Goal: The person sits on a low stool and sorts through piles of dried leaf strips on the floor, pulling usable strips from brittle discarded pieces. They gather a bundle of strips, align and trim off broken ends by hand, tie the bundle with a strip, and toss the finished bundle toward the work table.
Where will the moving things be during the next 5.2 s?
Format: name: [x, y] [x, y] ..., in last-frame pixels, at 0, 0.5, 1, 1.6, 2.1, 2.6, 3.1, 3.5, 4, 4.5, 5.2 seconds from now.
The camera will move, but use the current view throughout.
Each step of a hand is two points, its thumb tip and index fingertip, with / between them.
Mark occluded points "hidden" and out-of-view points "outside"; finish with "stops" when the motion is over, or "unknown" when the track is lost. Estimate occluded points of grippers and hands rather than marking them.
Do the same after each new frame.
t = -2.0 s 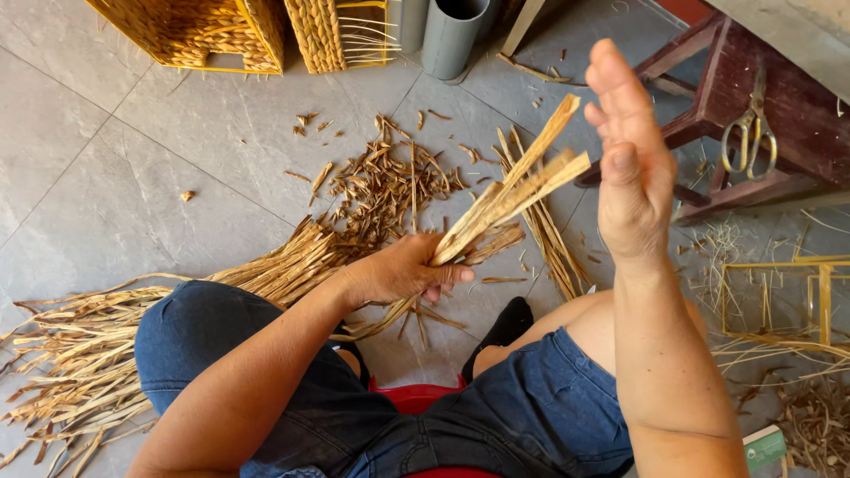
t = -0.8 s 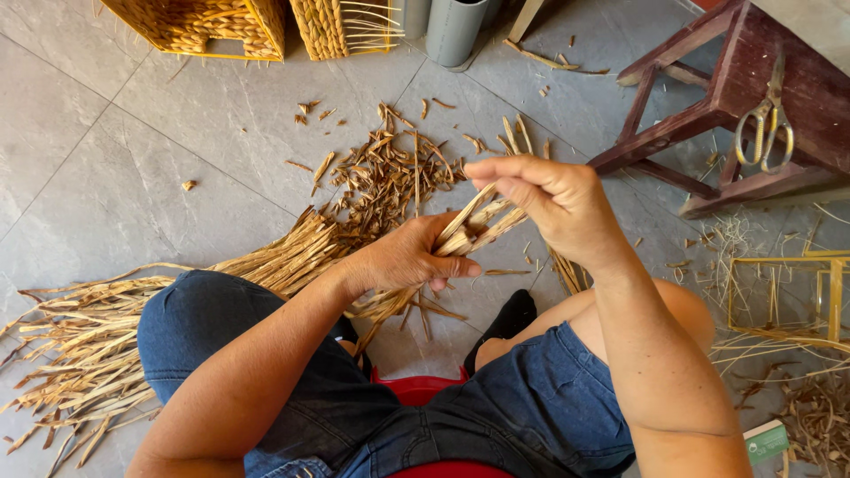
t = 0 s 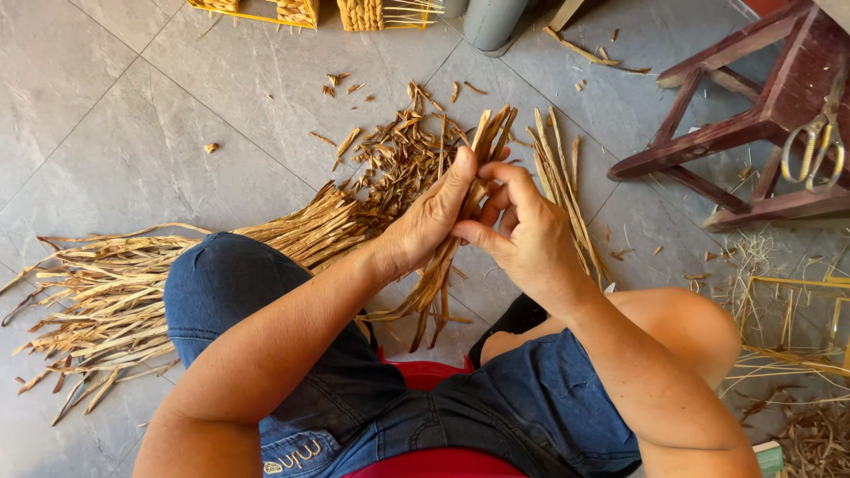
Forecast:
small bunch of dried leaf strips: [462, 206] [452, 213] [466, 219] [435, 171] [247, 198] outside [251, 252] hidden hidden hidden hidden
small bunch of dried leaf strips: [566, 199] [566, 199] [566, 199] [566, 199] [566, 199] [566, 199] [566, 199] [563, 202] [561, 179] [575, 200] [389, 305]
left hand: [463, 155]/[510, 153] [476, 164]/[511, 168] [508, 239]/[519, 225] [447, 118]/[470, 142] unknown
right hand: [460, 226]/[483, 174] [499, 208]/[506, 188] [571, 160]/[573, 113] [450, 252]/[445, 170] [443, 254]/[441, 234] [449, 249]/[443, 225] [494, 258]/[489, 237] [562, 233]/[578, 215] [545, 237]/[568, 228] [548, 196]/[552, 192] [476, 233]/[471, 204]

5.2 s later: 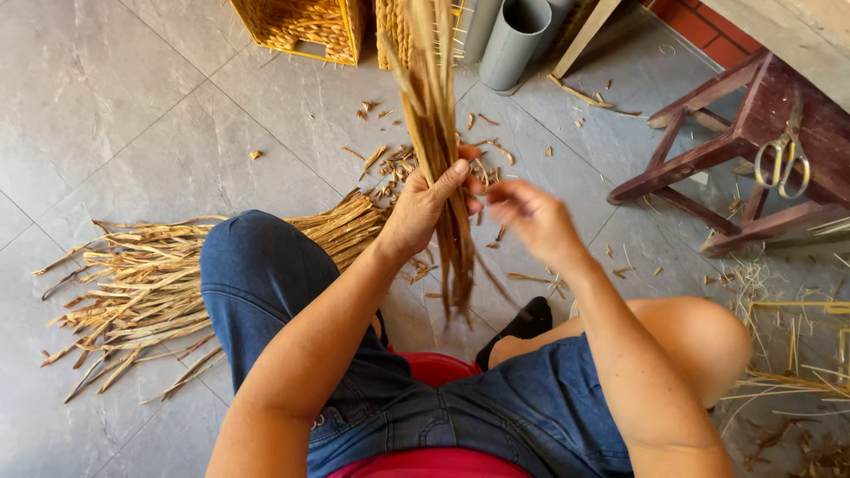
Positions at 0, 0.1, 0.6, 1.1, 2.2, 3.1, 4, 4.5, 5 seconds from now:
small bunch of dried leaf strips: [441, 159] [453, 175] [446, 190] [385, 159] [480, 228] [491, 230] [477, 237] [473, 239] [486, 187]
single wide dried leaf strip: hidden hidden [549, 144] [639, 158] [542, 228] stops
left hand: [462, 164]/[478, 153] [472, 182]/[492, 179] [465, 182]/[475, 177] [409, 154]/[417, 154] [501, 250]/[517, 241] [513, 245]/[524, 243] [520, 245]/[528, 234] [520, 242]/[527, 206] [507, 213]/[479, 138]
right hand: [492, 209]/[488, 187] [513, 186]/[506, 176] [535, 162]/[526, 164] [750, 126]/[743, 128] [578, 148]/[579, 105] [566, 148]/[546, 145] [544, 172]/[513, 148] [544, 181]/[520, 124] [500, 186]/[490, 131]

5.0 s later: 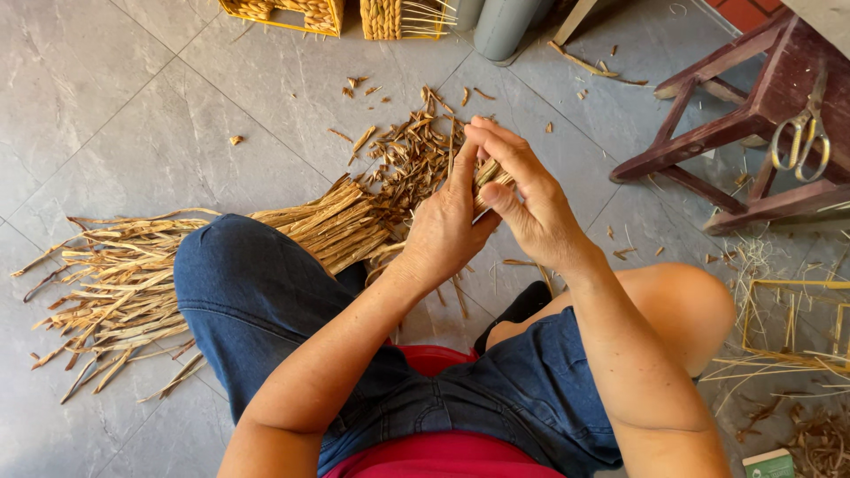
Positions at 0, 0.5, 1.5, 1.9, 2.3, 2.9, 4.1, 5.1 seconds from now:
small bunch of dried leaf strips: [481, 186] [478, 185] [465, 197] [467, 198] [461, 197] [465, 201] [470, 218] [283, 214]
left hand: [504, 206]/[473, 127] [494, 206]/[451, 110] [478, 210]/[461, 145] [493, 218]/[463, 145] [471, 212]/[447, 134] [461, 210]/[455, 139] [490, 228]/[514, 220] [174, 127]/[213, 108]
right hand: [497, 187]/[484, 121] [478, 184]/[484, 155] [507, 182]/[518, 159] [536, 153]/[545, 145] [516, 167]/[516, 158] [524, 168]/[535, 173] [525, 171]/[540, 167] [578, 143]/[570, 128]

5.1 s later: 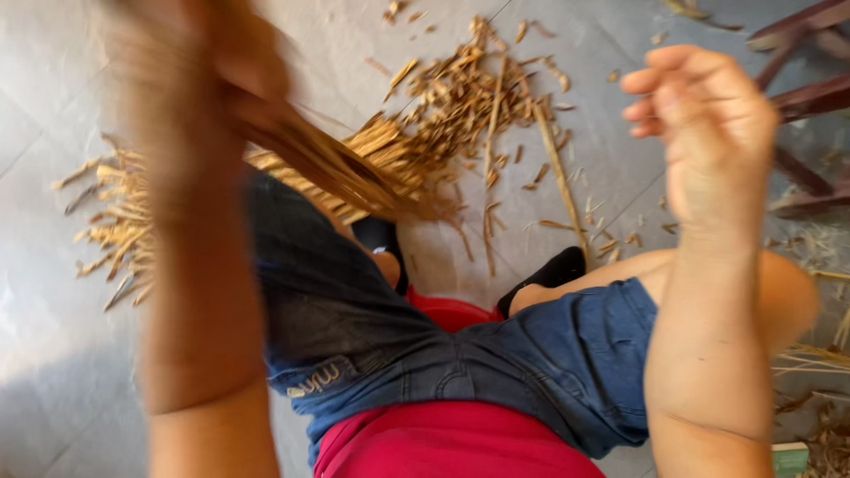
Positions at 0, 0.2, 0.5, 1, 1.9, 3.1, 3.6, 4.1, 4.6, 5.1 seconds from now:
small bunch of dried leaf strips: [305, 146] [69, 148] outside [270, 187] hidden hidden hidden hidden hidden hidden
large bundle of dried leaf strips: [266, 179] [266, 179] [266, 179] [266, 179] [248, 160] [214, 193] [210, 214] [209, 224] [225, 203] [244, 177]
single thin dried leaf strip: [489, 159] [489, 159] [489, 159] [489, 159] [489, 159] [499, 164] [496, 125] [545, 102] [441, 166] [414, 161]
left hand: [177, 24]/[227, 6] [98, 57]/[64, 37] [194, 103]/[163, 83] [354, 181]/[352, 161] [358, 203]/[328, 156] [370, 166]/[329, 132] [374, 161]/[326, 127] [374, 157]/[325, 124] [351, 177]/[317, 122] [353, 190]/[324, 154]
right hand: [667, 89]/[658, 69] [631, 107]/[624, 94] [478, 174]/[471, 169] [417, 250]/[417, 245] [375, 199]/[377, 194] [489, 195]/[500, 193] [488, 197]/[486, 187] [523, 184]/[514, 172] [436, 174]/[431, 158] [412, 180]/[406, 181]

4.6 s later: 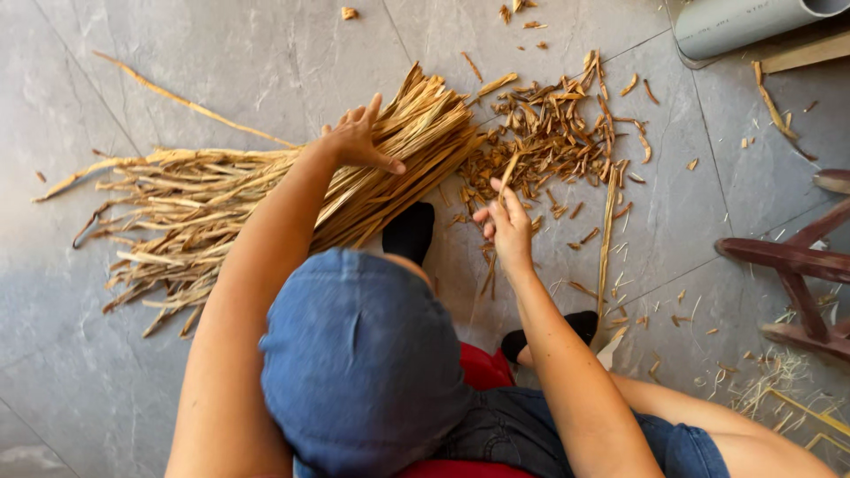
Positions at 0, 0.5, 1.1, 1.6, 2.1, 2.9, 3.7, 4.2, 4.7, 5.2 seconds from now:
large bundle of dried leaf strips: [286, 199] [306, 198] [340, 224] [347, 236] [358, 234] [365, 235] [347, 235] [348, 237] [359, 220] [461, 128]
single thin dried leaf strip: [502, 199] [466, 172] [497, 141] hidden hidden [417, 143] [449, 270] [409, 163] [431, 183] [587, 112]
left hand: [401, 175]/[376, 95] [398, 189]/[370, 131] [395, 198]/[399, 180] [413, 245]/[408, 198] [422, 251]/[422, 200] [423, 222]/[424, 186] [408, 176]/[364, 153] [415, 177]/[415, 176] [430, 184]/[432, 180] [607, 69]/[599, 56]
right hand: [493, 205]/[491, 183] [456, 192]/[447, 189] [441, 177]/[429, 171] [465, 179]/[455, 172] [467, 187]/[458, 182] [452, 232]/[449, 230] [450, 262]/[442, 250] [414, 216]/[422, 219] [428, 203]/[429, 196] [569, 78]/[565, 77]

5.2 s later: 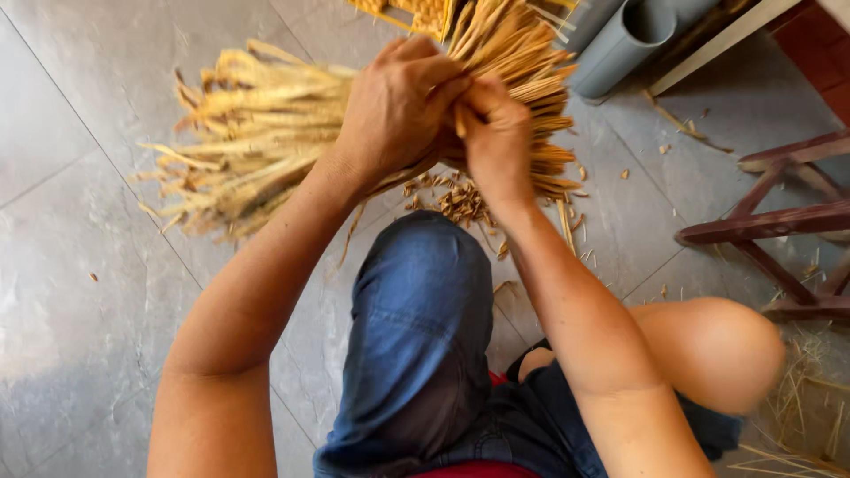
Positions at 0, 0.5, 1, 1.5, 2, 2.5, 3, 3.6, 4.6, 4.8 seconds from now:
large bundle of dried leaf strips: [365, 126] [469, 275] [479, 277] [470, 281] [465, 289] [472, 296] [465, 277] [462, 279] stops
single thin dried leaf strip: [458, 113] [649, 288] [599, 296] [580, 294] [600, 268] [578, 289] [584, 282] [595, 288] [592, 315] [577, 318]
left hand: [460, 85]/[457, 81] [619, 322]/[629, 239] [580, 314]/[605, 261] [579, 305]/[580, 278] [590, 301]/[574, 286] [580, 303]/[574, 287] [580, 306]/[581, 290] [589, 308]/[582, 290] [587, 315]/[585, 302] [567, 317]/[587, 303]
right hand: [454, 104]/[450, 103] [642, 287]/[644, 283] [587, 308]/[592, 299] [582, 311]/[580, 299] [632, 334]/[640, 311] [590, 314]/[602, 309] [588, 294]/[581, 308] [610, 290]/[638, 294] [595, 324]/[615, 320] [582, 344]/[592, 332]

